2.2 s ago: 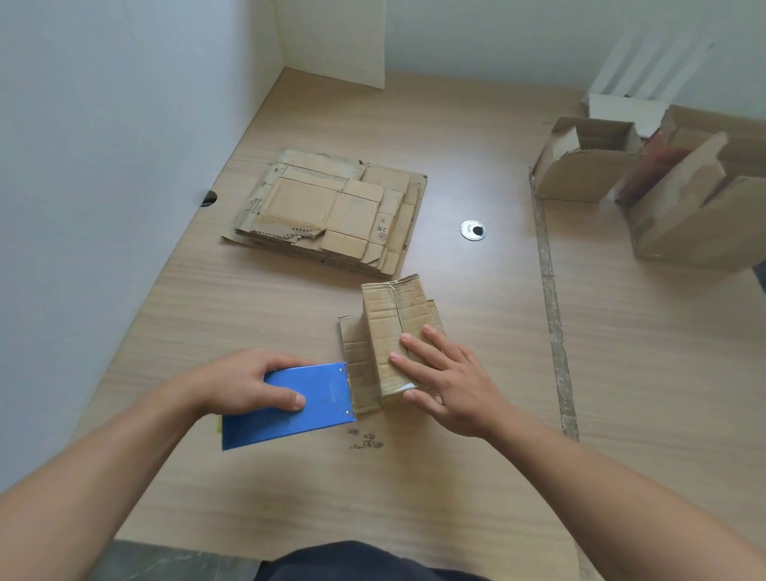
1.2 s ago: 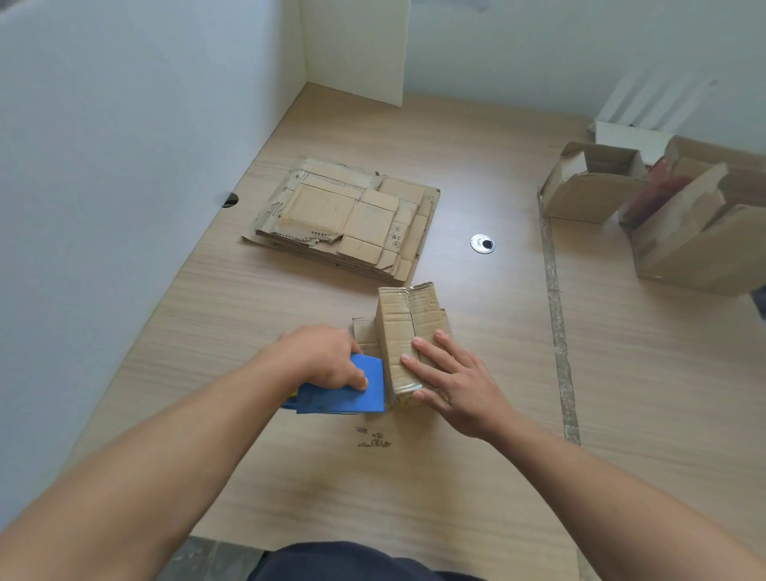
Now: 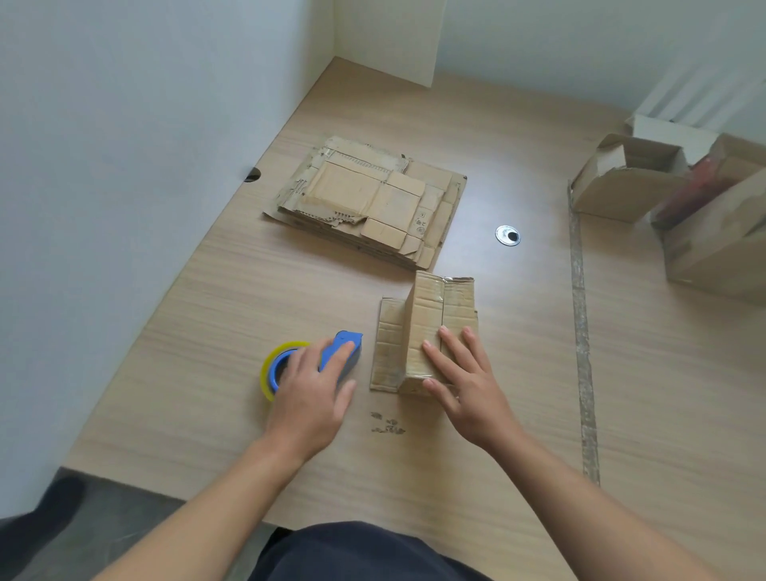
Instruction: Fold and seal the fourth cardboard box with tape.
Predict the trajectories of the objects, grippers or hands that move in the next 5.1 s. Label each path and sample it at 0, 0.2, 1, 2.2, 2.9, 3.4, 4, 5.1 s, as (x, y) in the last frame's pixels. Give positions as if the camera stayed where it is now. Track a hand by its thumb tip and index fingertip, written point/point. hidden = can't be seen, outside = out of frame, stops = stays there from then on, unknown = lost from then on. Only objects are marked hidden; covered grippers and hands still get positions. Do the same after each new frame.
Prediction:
blue tape dispenser with yellow roll: (311, 365) (315, 378) (315, 378) (315, 378) (315, 378) (315, 378) (315, 378) (321, 377)
small cardboard box with white label: (431, 335) (433, 334) (433, 332) (435, 328) (424, 363) (442, 374) (461, 379) (439, 347)
left hand: (351, 381)/(345, 346) (395, 380)/(395, 363) (408, 378)/(400, 384) (393, 384)/(416, 340) (418, 342)/(422, 295) (436, 344)/(426, 308) (444, 396)/(455, 359) (321, 425)/(344, 356)
right hand: (427, 379)/(429, 336) (425, 379)/(428, 337) (426, 378)/(425, 338) (432, 368)/(428, 343) (455, 366)/(458, 320) (488, 364)/(505, 340) (495, 353)/(513, 323) (459, 353)/(461, 326)

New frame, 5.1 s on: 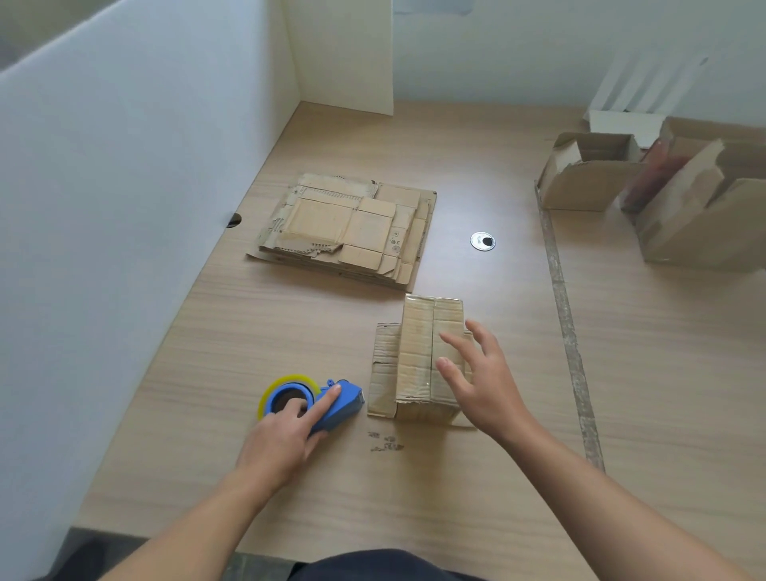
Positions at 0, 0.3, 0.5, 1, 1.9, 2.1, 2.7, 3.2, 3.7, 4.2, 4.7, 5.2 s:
blue tape dispenser with yellow roll: (311, 404) (313, 401) (312, 383) (352, 376) (351, 401) (353, 395) (350, 386) (352, 387) (356, 388) (356, 388) stops
left hand: (320, 451)/(332, 380) (324, 452)/(330, 375) (320, 408)/(323, 353) (344, 408)/(368, 353) (345, 401)/(388, 359) (373, 389)/(399, 366) (372, 381)/(382, 375) (373, 381)/(386, 373) stops
right hand: (438, 361)/(438, 335) (436, 358)/(433, 332) (426, 345)/(425, 319) (399, 364)/(392, 358) (507, 399)/(507, 415) (493, 394)/(500, 413) (479, 396)/(489, 414) (457, 399)/(463, 421) (460, 414)/(460, 435) (450, 438)/(438, 429) (443, 414)/(453, 437) (453, 407)/(457, 361)

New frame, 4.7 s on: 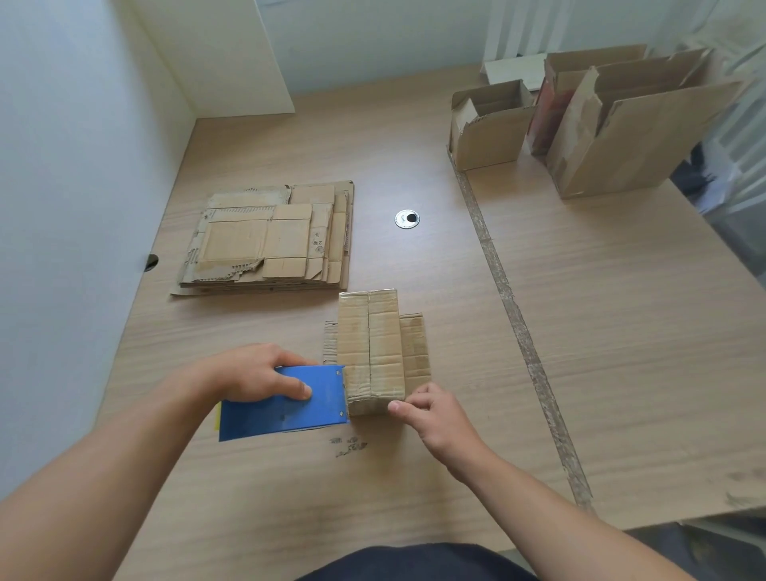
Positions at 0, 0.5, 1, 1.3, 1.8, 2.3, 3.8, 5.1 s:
blue tape dispenser with yellow roll: (285, 406) (289, 402) (277, 403) (250, 411) (258, 403) (309, 391) (253, 402) (253, 402)
small cardboard box with white label: (373, 353) (370, 343) (370, 341) stops
left hand: (310, 393)/(328, 377) (311, 390)/(325, 379) (294, 390)/(310, 382) (268, 394)/(288, 389) (277, 388)/(290, 376) (317, 366)/(323, 350) (337, 383)/(340, 394) (353, 397)/(340, 389)
right hand: (389, 405)/(401, 424) (400, 394)/(390, 349) (373, 389)/(359, 364) (375, 383)/(361, 362) (373, 384)/(362, 362) (371, 386)/(362, 360) (354, 390)/(352, 365) (353, 381)/(351, 364)

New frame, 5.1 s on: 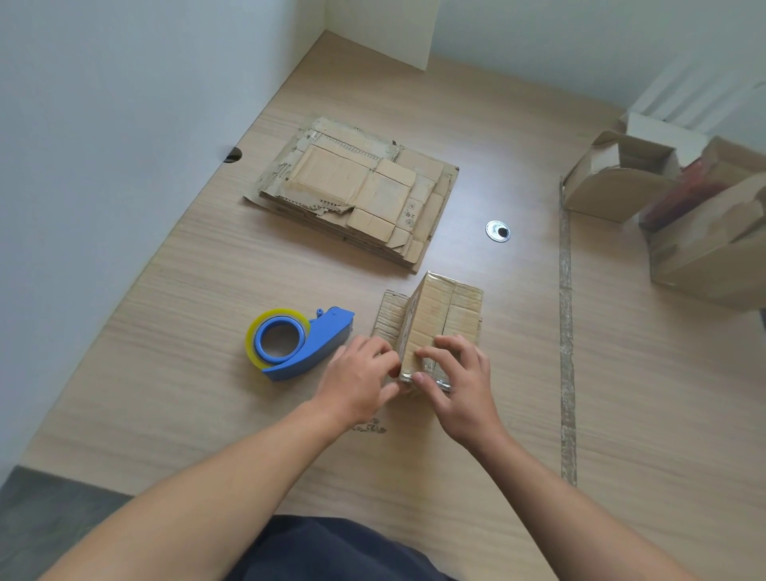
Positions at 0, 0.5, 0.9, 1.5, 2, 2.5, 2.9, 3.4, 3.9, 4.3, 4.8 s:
small cardboard box with white label: (437, 333) (437, 333) (438, 332) (443, 329) (456, 347) (487, 367) (471, 369) (445, 388) (431, 402) stops
left hand: (399, 384)/(391, 372) (409, 393)/(393, 376) (405, 376)/(390, 374) (413, 366)/(408, 345) (406, 356)/(414, 329) (437, 354)/(444, 358) (436, 370)/(440, 330) (418, 374)/(392, 323) (371, 399)/(391, 346) (378, 389)/(374, 325) (374, 387)/(381, 349)
right hand: (416, 373)/(414, 353) (411, 382)/(415, 355) (421, 388)/(416, 355) (431, 377)/(427, 355) (497, 340)/(501, 317) (558, 360)/(525, 367) (523, 404)/(526, 366) (484, 398)/(508, 367) (496, 433)/(491, 391) (490, 423)/(489, 386) (431, 471)/(494, 399)

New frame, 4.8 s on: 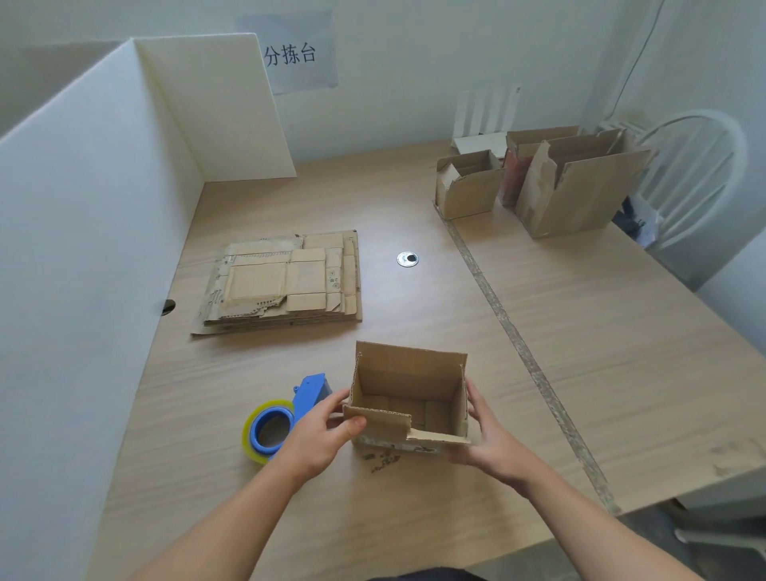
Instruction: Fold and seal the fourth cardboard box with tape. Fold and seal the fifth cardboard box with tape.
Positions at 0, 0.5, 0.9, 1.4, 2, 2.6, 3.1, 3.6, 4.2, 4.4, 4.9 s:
small cardboard box with white label: (408, 401) (404, 393) (420, 387) (410, 379) (486, 338) (512, 247) (492, 236) (490, 212) stops
left hand: (362, 416)/(355, 385) (359, 400)/(361, 381) (371, 384)/(392, 372) (354, 374)/(363, 361) (420, 325)/(419, 292) (475, 242)/(470, 222) (477, 235)/(467, 216) (492, 214)/(475, 201) (468, 229)/(458, 215) (406, 253)/(398, 240) (251, 288)/(247, 283)
right hand: (435, 452)/(456, 374) (433, 425)/(455, 365) (449, 406)/(470, 357) (438, 409)/(460, 348) (522, 367)/(551, 312) (549, 253)/(561, 215) (525, 234)/(535, 216) (517, 209)/(526, 195) (508, 235)/(509, 240) (443, 247)/(444, 246) (314, 284)/(323, 282)

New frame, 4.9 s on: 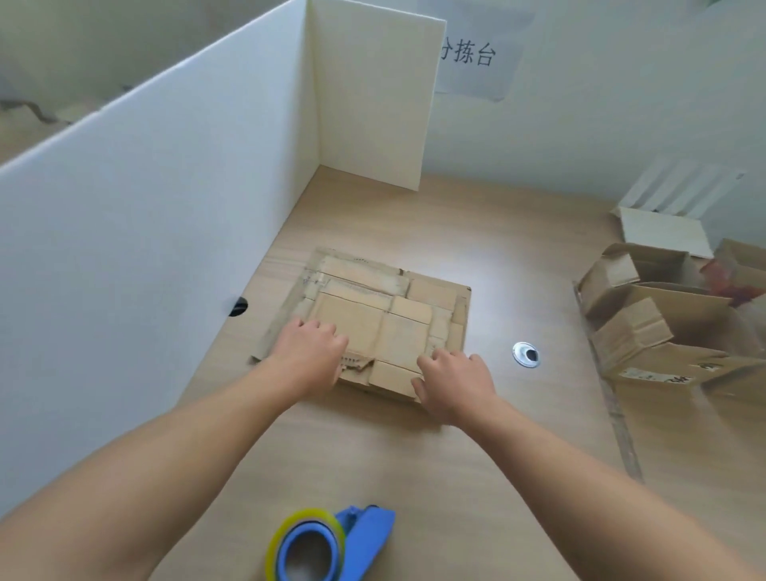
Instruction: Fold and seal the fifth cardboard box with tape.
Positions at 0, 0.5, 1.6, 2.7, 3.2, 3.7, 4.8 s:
small cardboard box with torn flap: (365, 335) (364, 333) outside outside outside outside outside
left hand: (340, 352)/(336, 338) (334, 339)/(320, 314) outside/(478, 575) outside/(463, 574) outside outside (338, 577)/(353, 510)
right hand: (415, 371)/(425, 368) (403, 346)/(429, 333) outside outside outside outside outside

